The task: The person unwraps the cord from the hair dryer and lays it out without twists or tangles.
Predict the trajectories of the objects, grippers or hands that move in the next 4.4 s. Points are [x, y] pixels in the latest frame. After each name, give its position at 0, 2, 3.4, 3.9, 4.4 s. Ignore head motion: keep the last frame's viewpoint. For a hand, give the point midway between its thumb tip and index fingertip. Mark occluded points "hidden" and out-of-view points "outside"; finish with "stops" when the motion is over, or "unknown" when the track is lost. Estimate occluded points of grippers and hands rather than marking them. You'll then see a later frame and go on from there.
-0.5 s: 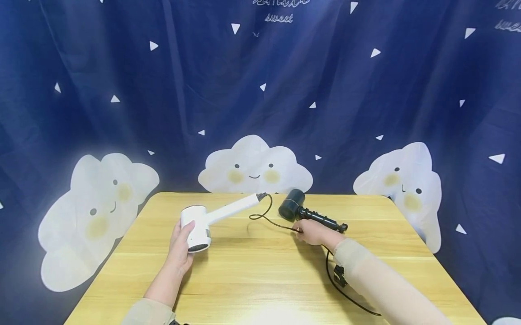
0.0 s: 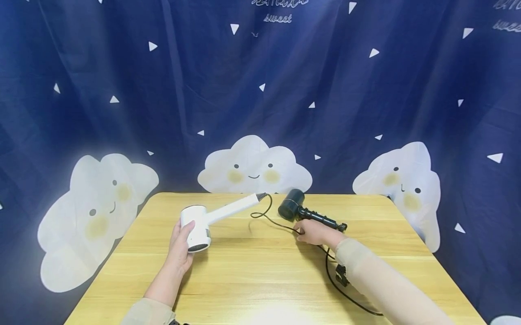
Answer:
white hair dryer with black cord: [204, 222] [201, 223] [186, 228] [165, 232] [154, 237]
left hand: [186, 219] [184, 220] [167, 224] [149, 228] [142, 233]
right hand: [294, 236] [349, 244] [374, 219] [378, 216] [387, 218]

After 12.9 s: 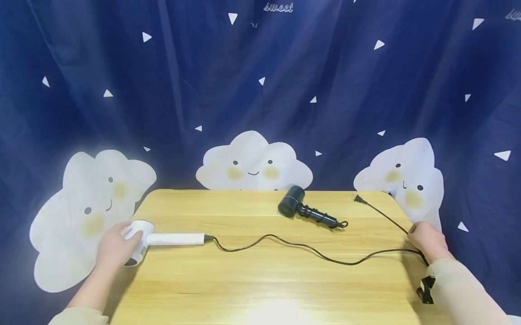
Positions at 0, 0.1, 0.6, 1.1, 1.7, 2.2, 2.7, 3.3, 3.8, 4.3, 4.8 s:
left hand: [132, 228] [136, 228] [160, 226] [184, 224] [209, 221] [229, 217] [245, 215] [258, 213] [268, 213] [270, 213] [272, 212]

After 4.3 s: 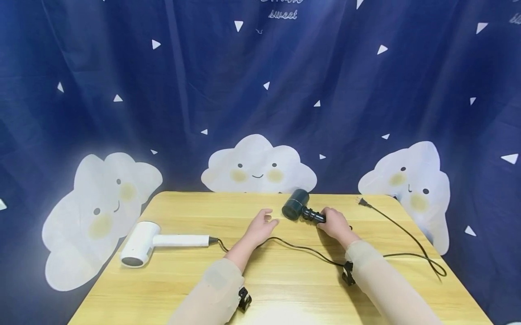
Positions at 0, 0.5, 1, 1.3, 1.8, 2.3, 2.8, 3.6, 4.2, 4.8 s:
dark green hair dryer with black cord: [304, 210] [300, 212] [297, 214] [294, 215] [288, 216] [284, 219] [280, 219] [276, 219] [272, 219] [271, 221]
left hand: [274, 215] [276, 214] [277, 211] [279, 210] [276, 209] [276, 210] [272, 212] [268, 212] [264, 214] [263, 215]
right hand: [319, 222] [317, 224] [316, 225] [312, 225] [307, 226] [305, 228] [301, 227] [298, 221] [291, 227] [288, 232]

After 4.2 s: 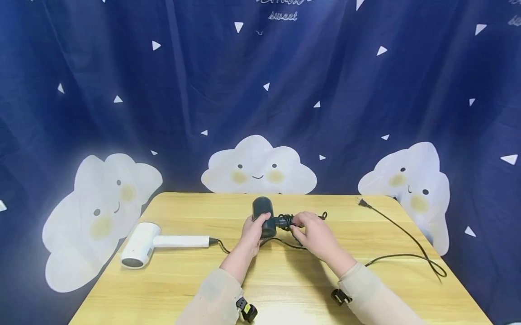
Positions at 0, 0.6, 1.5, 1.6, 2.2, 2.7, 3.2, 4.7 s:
dark green hair dryer with black cord: [272, 220] [271, 221] [270, 224] [270, 224] [268, 224] [266, 225] [266, 226] [258, 218]
left hand: [264, 214] [263, 215] [262, 219] [262, 218] [259, 217] [257, 218] [256, 219] [248, 214]
right hand: [291, 228] [288, 233] [285, 223] [285, 221] [288, 214] [295, 217] [299, 221] [295, 241]

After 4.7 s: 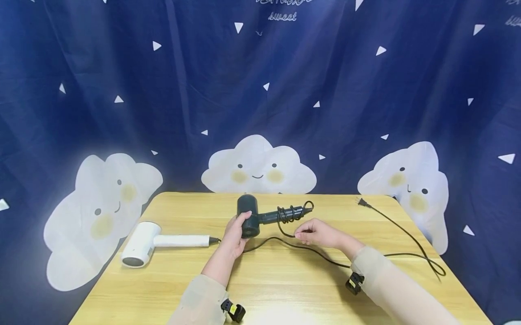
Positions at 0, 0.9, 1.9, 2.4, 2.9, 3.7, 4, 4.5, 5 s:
right hand: [294, 240] [285, 232] [280, 210] [286, 205] [295, 208] [296, 220] [295, 227] [282, 235] [278, 243]

